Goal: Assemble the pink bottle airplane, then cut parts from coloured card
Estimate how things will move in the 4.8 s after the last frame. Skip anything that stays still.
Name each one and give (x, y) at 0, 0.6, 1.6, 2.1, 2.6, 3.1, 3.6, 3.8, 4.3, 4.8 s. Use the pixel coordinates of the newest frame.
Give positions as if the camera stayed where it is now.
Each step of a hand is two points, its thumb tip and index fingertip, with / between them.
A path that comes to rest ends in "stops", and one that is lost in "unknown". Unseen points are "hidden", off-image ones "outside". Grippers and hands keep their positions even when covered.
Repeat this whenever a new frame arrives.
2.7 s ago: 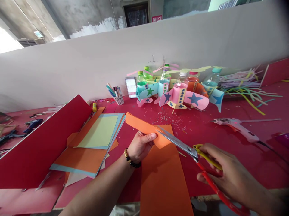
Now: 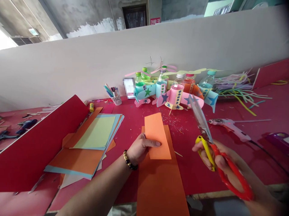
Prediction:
red and yellow scissors: (210, 142) (203, 127) (190, 131) (190, 154) (194, 148) (194, 140) (191, 140) stops
small orange card piece: (157, 136) (173, 155) (162, 153) (152, 143) (161, 156) (162, 165) (171, 162) (179, 146) (181, 141) (180, 142)
left hand: (162, 146)/(164, 136) (176, 162)/(181, 152) (161, 138)/(164, 136) (149, 130)/(152, 129) (161, 142)/(165, 141) (167, 152)/(170, 151) (171, 155)/(167, 155) (165, 145)/(163, 144) (163, 140)/(158, 139) (161, 138)/(157, 136)
right hand: (212, 152)/(198, 147) (183, 138)/(189, 131) (179, 141)/(180, 139) (208, 178)/(185, 165) (197, 161)/(188, 153) (198, 148)/(201, 139) (183, 149)/(185, 151) (194, 140)/(194, 139) (198, 138)/(197, 136) (200, 141)/(199, 136)

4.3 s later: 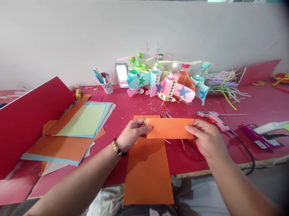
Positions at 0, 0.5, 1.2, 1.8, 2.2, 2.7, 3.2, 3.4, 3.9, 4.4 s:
small orange card piece: (170, 128) (170, 129) (170, 131) (172, 130) (169, 130) (163, 141) (156, 147) (156, 147) (158, 144) (161, 141)
left hand: (153, 127)/(149, 127) (151, 126)/(148, 124) (148, 128)/(149, 129) (154, 132)/(149, 128) (154, 132)/(149, 128) (159, 143)/(160, 134) (164, 141)/(157, 148) (166, 141)/(157, 148) (165, 142)/(163, 139) (166, 144)/(167, 135)
right hand: (186, 126)/(186, 124) (188, 129)/(187, 125) (193, 131)/(192, 129) (193, 131)/(191, 129) (183, 127)/(189, 128) (177, 134)/(180, 127) (167, 134)/(169, 125) (167, 133)/(169, 124) (169, 130)/(170, 123) (171, 126)/(171, 120)

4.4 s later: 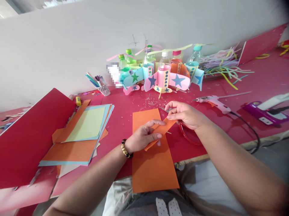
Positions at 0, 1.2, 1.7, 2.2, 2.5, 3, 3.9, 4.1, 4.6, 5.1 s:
small orange card piece: (159, 133) (159, 128) (156, 122) (155, 121) (155, 121) (155, 120) (161, 123) (159, 127) stops
left hand: (163, 135)/(165, 126) (161, 134)/(165, 128) (158, 129)/(162, 123) (157, 127)/(160, 123) (158, 127)/(161, 123) (158, 127)/(161, 122) (158, 122)/(158, 126) (161, 120)/(155, 128) stops
right hand: (167, 117)/(167, 111) (166, 114)/(167, 107) (162, 119)/(164, 126) (159, 117)/(162, 125) (158, 117)/(163, 125) (159, 117)/(164, 123) (168, 114)/(172, 120) (165, 117)/(170, 123) (163, 118)/(168, 124) (160, 118)/(165, 122)

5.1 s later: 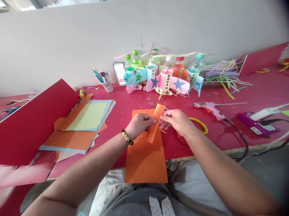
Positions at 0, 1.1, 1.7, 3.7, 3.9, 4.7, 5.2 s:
red and yellow scissors: (185, 122) (185, 122) (185, 122) (179, 157) (177, 156) (176, 155) (179, 159)
small orange card piece: (155, 123) (159, 117) (157, 123) (154, 130) (155, 132) (157, 134) (154, 136)
left hand: (158, 120)/(150, 125) (159, 132)/(153, 131) (161, 122)/(156, 121) (158, 119)/(155, 125) (159, 120)/(155, 126) (161, 123)/(158, 127) (162, 126)/(155, 129)
right hand: (157, 116)/(162, 121) (163, 111)/(166, 114) (160, 114)/(163, 118) (182, 177)/(172, 163) (179, 178)/(170, 163) (178, 175)/(168, 166) (184, 182)/(174, 171)

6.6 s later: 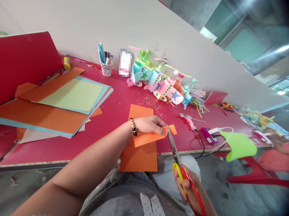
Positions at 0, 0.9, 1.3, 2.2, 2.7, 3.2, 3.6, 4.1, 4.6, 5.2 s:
red and yellow scissors: (178, 162) (177, 159) (183, 154) (177, 131) stops
small orange card piece: (151, 137) (151, 137) (153, 134) (160, 121) (163, 119) (161, 122) (161, 120) (168, 123) (164, 111) (155, 105)
left hand: (165, 136)/(163, 136) (166, 135)/(157, 132) (167, 128)/(160, 128) (160, 114)/(156, 113) (161, 119)/(160, 112) (164, 117)/(161, 114) (163, 114)/(160, 113) (162, 115)/(156, 113) (155, 106)/(149, 106) (148, 102)/(142, 101)
right hand: (185, 178)/(177, 180) (181, 169)/(176, 176) (181, 163)/(182, 169) (178, 136)/(180, 134) (165, 126)/(164, 128) (162, 132)/(161, 131) (164, 131)/(163, 132) (175, 131)/(175, 134) (181, 139)/(179, 142) (161, 130)/(160, 122)

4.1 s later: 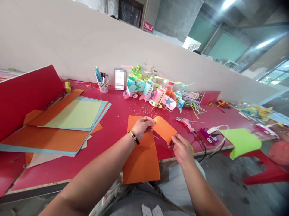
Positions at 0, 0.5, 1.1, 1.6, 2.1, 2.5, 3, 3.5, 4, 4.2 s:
small orange card piece: (164, 130) (163, 118) (161, 115) (153, 114) (152, 116) (153, 117) (154, 117) (156, 120) (150, 131) (143, 140)
orange card scrap: (157, 128) (157, 128) (157, 128) (149, 132) (163, 143) (168, 153) (160, 146) (175, 204) hidden hidden
left hand: (157, 122)/(152, 122) (150, 116)/(145, 115) (143, 112)/(138, 112) (140, 113)/(136, 112) (141, 114)/(136, 113) (141, 114)/(136, 113) (142, 114)/(137, 113) (142, 115)/(137, 113) (142, 119)/(142, 117) (141, 119)/(141, 118)
right hand: (172, 136)/(172, 139) (179, 143)/(177, 147) (159, 136)/(158, 129) (144, 142)/(142, 131) (163, 154)/(161, 144) (168, 156)/(165, 152) (159, 158)/(157, 146) (174, 187)/(171, 191) (161, 169)/(160, 168) (164, 169)/(162, 165)

